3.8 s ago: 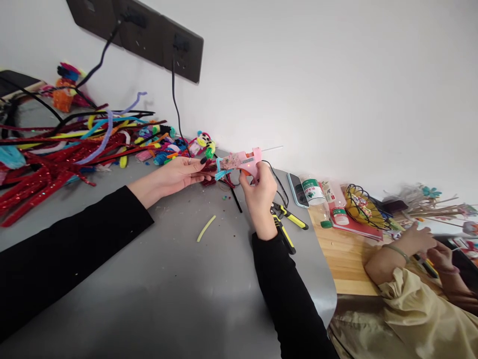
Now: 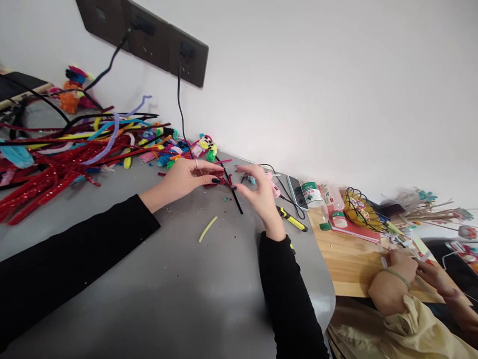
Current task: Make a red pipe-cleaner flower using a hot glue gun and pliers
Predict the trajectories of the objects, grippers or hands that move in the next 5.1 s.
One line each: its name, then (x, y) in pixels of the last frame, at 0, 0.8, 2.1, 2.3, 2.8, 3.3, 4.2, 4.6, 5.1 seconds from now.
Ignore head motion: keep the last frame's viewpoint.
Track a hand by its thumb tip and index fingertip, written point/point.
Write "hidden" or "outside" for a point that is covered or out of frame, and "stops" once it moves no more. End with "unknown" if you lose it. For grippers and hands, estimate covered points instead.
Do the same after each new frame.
red glitter pipe-cleaner petal: (212, 171) (223, 182) (224, 183) (224, 184) (223, 182) (223, 183) stops
left hand: (218, 177)/(222, 170) (223, 182)/(225, 174) (217, 175)/(220, 179) (217, 177)/(220, 181) (219, 181)/(222, 181) (220, 184)/(222, 183) (221, 184)/(219, 188) stops
right hand: (235, 181)/(239, 169) (222, 187)/(220, 185) (221, 186)/(217, 179) (219, 188)/(217, 181) (224, 184)/(221, 185) (223, 185)/(220, 187) stops

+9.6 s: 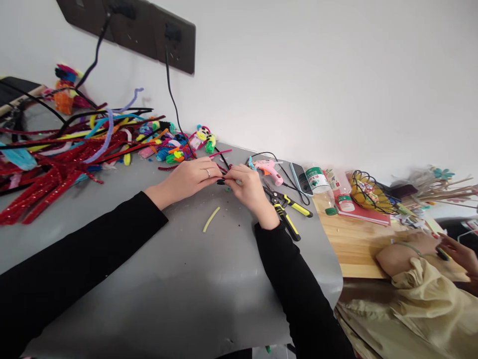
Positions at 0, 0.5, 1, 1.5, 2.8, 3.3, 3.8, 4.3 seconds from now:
pink hot glue gun: (268, 169) (268, 169) (268, 169) (268, 169) (269, 149) (250, 152) (242, 154) (241, 154)
red glitter pipe-cleaner petal: (223, 177) (224, 172) (221, 173) (218, 168) (217, 194) stops
red glitter pipe-cleaner petal: hidden hidden hidden (211, 175) (212, 162) stops
left hand: (219, 177)/(222, 180) (218, 172)/(221, 173) (216, 170)/(220, 175) (214, 169)/(214, 168) (216, 163)/(215, 158) (218, 171)/(217, 156) stops
right hand: (225, 178)/(222, 184) (225, 175)/(221, 173) (223, 174)/(221, 180) (255, 162)/(253, 148) (266, 161)/(279, 156) (249, 164)/(261, 157) (245, 165)/(256, 157) (245, 166)/(255, 158)

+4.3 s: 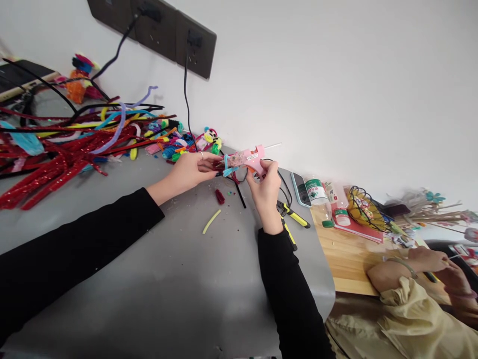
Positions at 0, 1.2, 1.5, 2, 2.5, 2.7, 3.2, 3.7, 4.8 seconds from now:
pink hot glue gun: (247, 160) (251, 160) (253, 159) (256, 159) (257, 160) (258, 160) (267, 172) (270, 177) (270, 177)
red glitter pipe-cleaner petal: (220, 196) (220, 196) (220, 196) (220, 196) (220, 196) (220, 196) (220, 196) (220, 194) (229, 172)
left hand: (224, 175)/(223, 161) (221, 174)/(222, 161) (221, 173)/(222, 160) (220, 172)/(221, 160) (218, 171)/(221, 160) (217, 169)/(220, 157) (216, 169)/(218, 156) (216, 164)/(212, 147) (228, 176)/(226, 163)
right hand: (249, 172)/(259, 165) (255, 172)/(263, 165) (257, 172)/(265, 165) (258, 172)/(267, 165) (260, 172)/(267, 165) (260, 172)/(269, 166) (267, 175)/(272, 171) (222, 197)/(216, 193) (240, 172)/(232, 171)

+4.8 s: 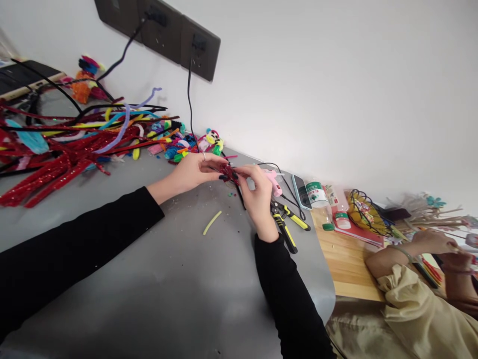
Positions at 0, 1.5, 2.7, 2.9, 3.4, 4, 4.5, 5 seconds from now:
right hand: (241, 173)/(234, 173) (234, 181)/(223, 168) (234, 175)/(229, 167) (233, 175)/(231, 164) (232, 175)/(231, 172) (233, 175)/(230, 176) (233, 175)/(231, 176) (231, 175)/(230, 170)

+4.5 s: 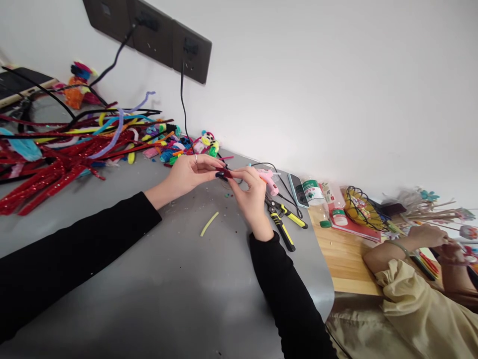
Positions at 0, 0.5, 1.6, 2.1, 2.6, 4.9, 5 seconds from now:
red glitter pipe-cleaner petal: (226, 174) (228, 174) (210, 182) stops
red glitter pipe-cleaner petal: (223, 171) (225, 172) (210, 182) stops
bunch of purple and assorted pipe cleaners: (112, 138) (112, 138) (112, 138) (100, 138) hidden hidden hidden
left hand: (225, 175)/(221, 170) (225, 174)/(222, 166) (194, 162)/(198, 160) (116, 152)/(108, 151) unknown
right hand: (229, 176)/(227, 177) (227, 176)/(225, 171) (241, 175)/(234, 168) (241, 174)/(234, 168) (243, 174)/(237, 167) (239, 175)/(233, 169) (239, 175)/(233, 169)

